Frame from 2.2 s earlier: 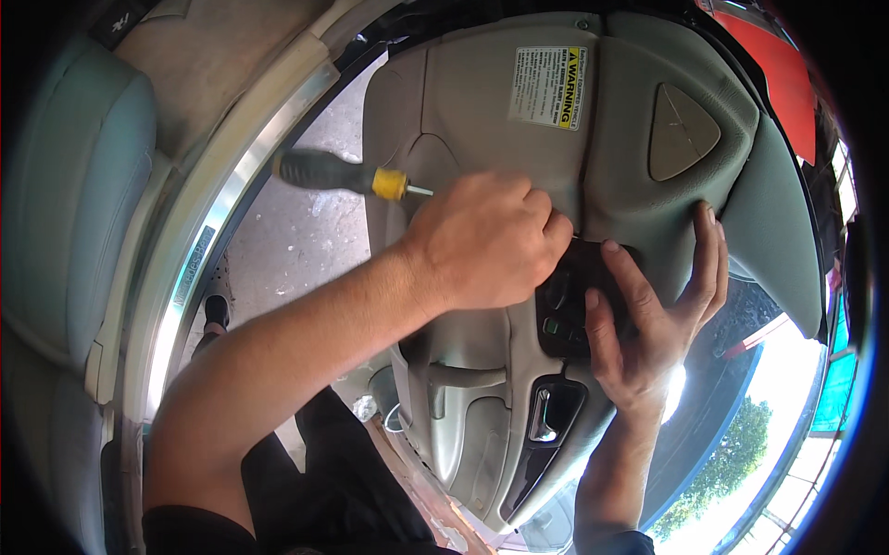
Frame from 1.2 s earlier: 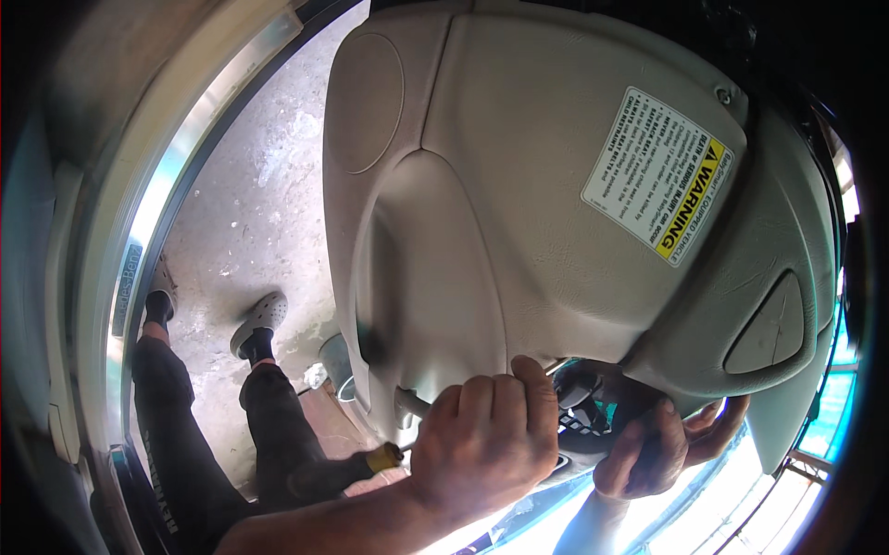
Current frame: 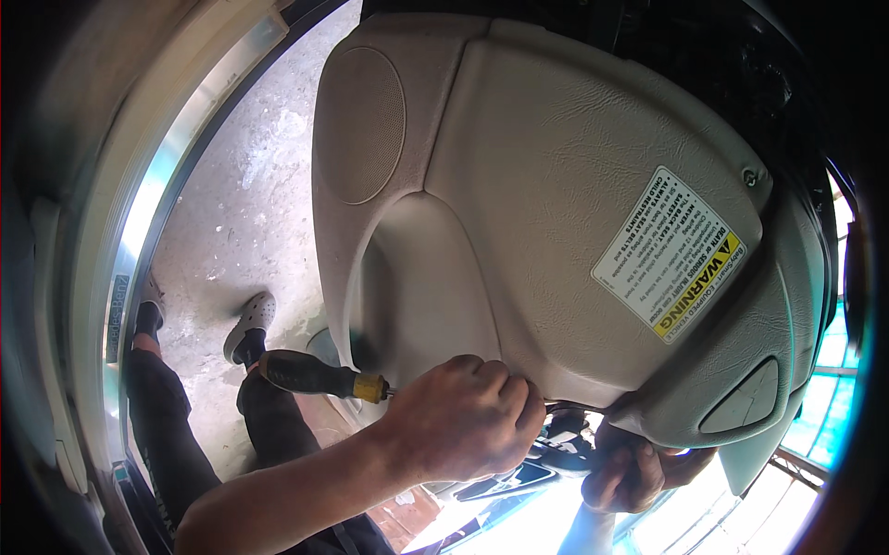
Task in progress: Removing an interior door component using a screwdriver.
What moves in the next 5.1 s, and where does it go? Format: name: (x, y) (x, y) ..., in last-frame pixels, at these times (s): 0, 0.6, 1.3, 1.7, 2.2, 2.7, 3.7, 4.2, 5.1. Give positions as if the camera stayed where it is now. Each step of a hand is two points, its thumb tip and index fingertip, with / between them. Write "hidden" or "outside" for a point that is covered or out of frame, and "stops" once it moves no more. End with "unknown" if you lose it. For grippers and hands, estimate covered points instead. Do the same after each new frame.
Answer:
screwdriver with black and yellow handle: (369, 387) (373, 418) (369, 377) (372, 354) (374, 344) (380, 342) (380, 335) (379, 440) (372, 438)
left hand: (515, 415)/(513, 393) (525, 421)/(517, 403) (521, 413)/(522, 398) (526, 408)/(527, 392) (525, 405)/(528, 393) (526, 399)/(527, 391) (527, 390)/(519, 394) (526, 417)/(533, 402) (504, 408)/(514, 402)
right hand: (633, 463)/(649, 442) (631, 468)/(649, 446) (628, 467)/(643, 443) (621, 460)/(632, 450) (623, 475)/(645, 438) (578, 447)/(614, 415) (629, 452)/(660, 442) (632, 453)/(656, 441) (644, 445)/(666, 435)

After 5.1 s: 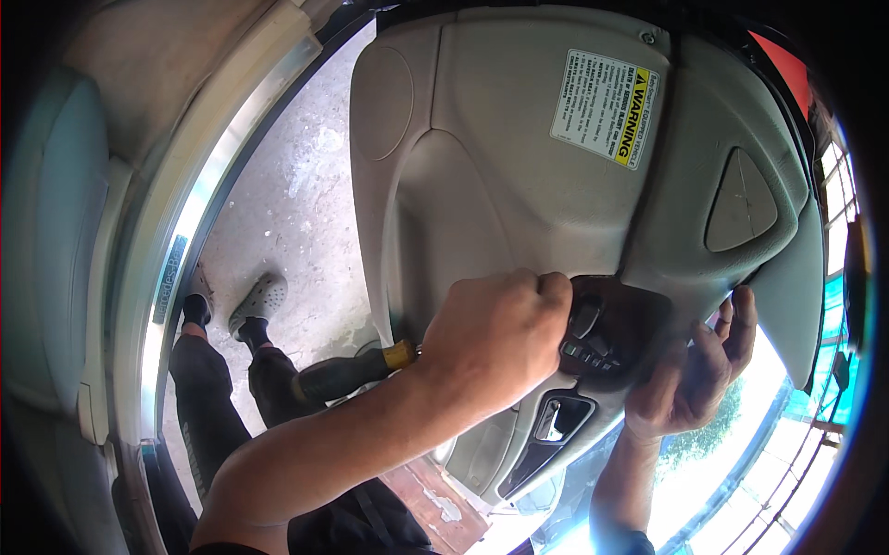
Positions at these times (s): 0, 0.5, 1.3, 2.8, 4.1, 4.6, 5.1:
screwdriver with black and yellow handle: (399, 355) (403, 377) (405, 389) (416, 412) (429, 379) (430, 403) (435, 380)
left hand: (528, 323)/(535, 307) (524, 325)/(524, 323) (520, 348)/(523, 343) (528, 364)/(527, 363) (526, 352)/(525, 354) (531, 355)/(523, 363) (533, 349)/(526, 353)
right hand: (682, 351)/(696, 317) (684, 332)/(703, 302) (684, 331)/(703, 301) (684, 330)/(704, 297) (689, 333)/(710, 308) (589, 385)/(656, 364) (586, 377)/(660, 363)

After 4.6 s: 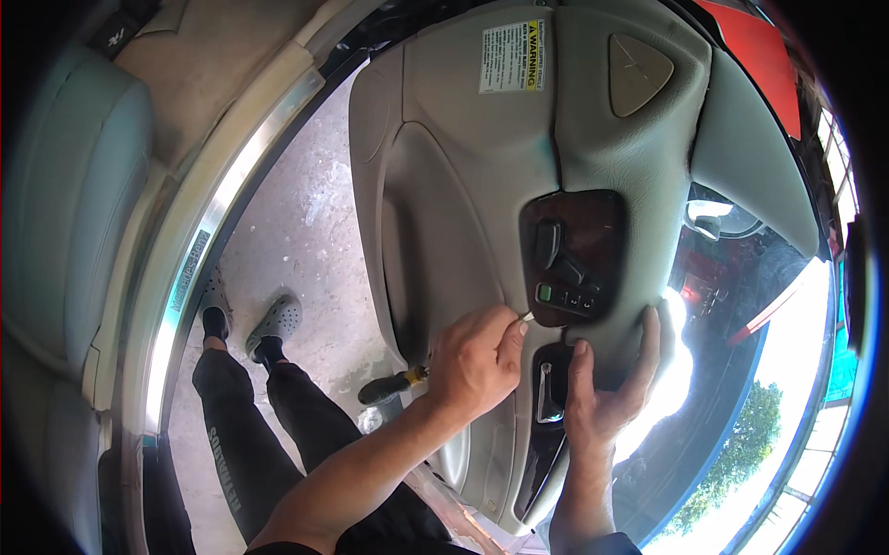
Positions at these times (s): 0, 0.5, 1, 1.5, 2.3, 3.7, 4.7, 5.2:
screwdriver with black and yellow handle: (415, 375) (421, 352) (422, 344) (423, 344) (422, 346) (411, 336) (400, 345) (389, 302)
left hand: (517, 321)/(509, 330) (520, 316)/(513, 321) (523, 318)/(511, 322) (528, 322)/(517, 320) (538, 320)/(524, 317) (529, 320)/(519, 313) (513, 324)/(506, 317) (492, 314)/(487, 312)
right hand: (585, 348)/(650, 307) (580, 341)/(653, 302) (575, 341)/(647, 305) (533, 280)/(532, 226) (529, 255)/(526, 225) (516, 269)/(519, 251) (529, 371)/(546, 342) (499, 350)/(490, 323)

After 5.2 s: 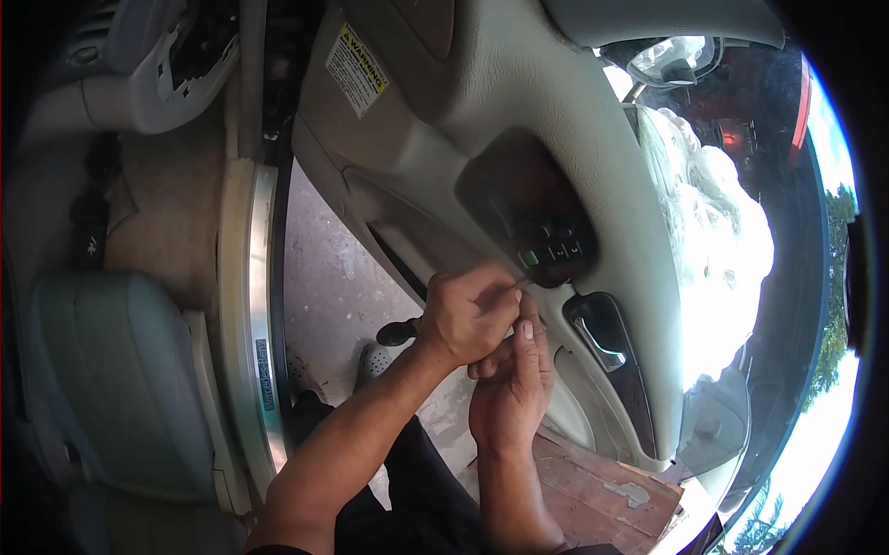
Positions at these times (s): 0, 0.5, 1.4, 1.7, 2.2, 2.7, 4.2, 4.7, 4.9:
screwdriver with black and yellow handle: (413, 329) (440, 361) (465, 342) (464, 341) (462, 340) (459, 348) (243, 268) (335, 281) (310, 231)
left hand: (510, 292)/(506, 291) (526, 293)/(517, 295) (540, 274)/(534, 277) (539, 274)/(533, 278) (534, 275)/(529, 279) (532, 283)/(523, 287) (328, 255)/(339, 194) (438, 218)/(440, 205) (434, 196)/(434, 188)
right hand: (529, 324)/(518, 297) (573, 302)/(551, 271) (487, 205)/(468, 185) (484, 208)/(468, 189) (474, 208)/(468, 193) (517, 258)/(487, 215) (521, 292)/(519, 287) stops

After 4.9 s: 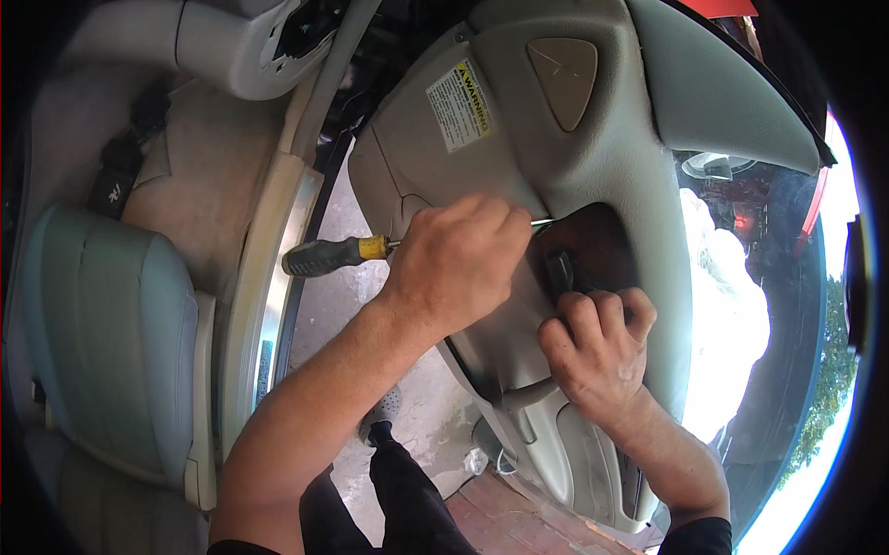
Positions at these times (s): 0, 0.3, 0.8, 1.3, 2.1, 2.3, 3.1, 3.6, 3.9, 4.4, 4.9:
screwdriver with black and yellow handle: (372, 247) (379, 222) (377, 232) (372, 230) (467, 184) (382, 430) (547, 359) (699, 315) (680, 310) (504, 383) (549, 464)
left hand: (499, 243)/(503, 235) (490, 233)/(514, 213) (499, 233)/(499, 235) (509, 196)/(512, 184) (451, 209)/(446, 185) (501, 340)/(524, 311) (567, 351)/(564, 335) (558, 349)/(584, 309) (564, 354)/(582, 318) (584, 357)/(612, 350) (549, 456)/(577, 464)
right hand: (556, 339)/(556, 338) (558, 343)/(559, 342) (513, 378)/(556, 328) (510, 365)/(546, 295) (471, 303)/(521, 238) (445, 289)/(510, 227) (392, 253)/(430, 205) (429, 295)/(517, 257) (465, 333)/(547, 290) (555, 316)/(591, 296) (574, 322)/(605, 298)

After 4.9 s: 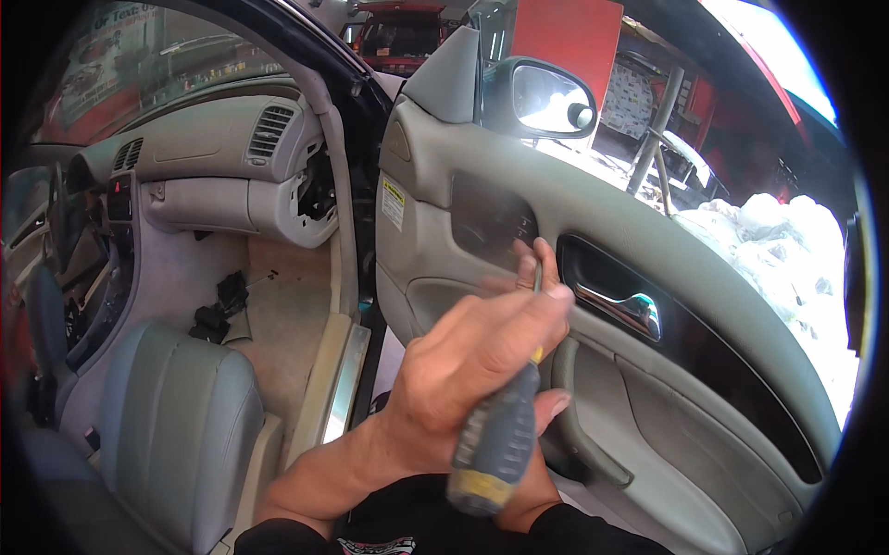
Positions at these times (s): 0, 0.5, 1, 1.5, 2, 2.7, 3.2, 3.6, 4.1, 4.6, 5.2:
screwdriver with black and yellow handle: (528, 364) (586, 385) (545, 388) (598, 380) (623, 375) (533, 321) (519, 192) (491, 337) (503, 355) (520, 379) (608, 381)
left hand: (545, 376)/(536, 321) (595, 401)/(598, 371) (568, 392)/(565, 364) (608, 396)/(597, 388) (628, 387)/(616, 384) (569, 301)/(572, 279) (566, 195)/(554, 184) (529, 343)/(517, 308) (530, 380)/(530, 344) (542, 381)/(552, 356) (634, 409)/(620, 379)
right hand: (523, 273)/(537, 242) (561, 421)/(585, 403) (557, 428)/(580, 416) (558, 436)/(580, 419) (558, 437)/(582, 416) (462, 408)/(525, 345) (443, 322)/(529, 272) (441, 333)/(529, 268) (456, 371)/(499, 305) (526, 420)/(576, 379) (531, 416)/(579, 380)

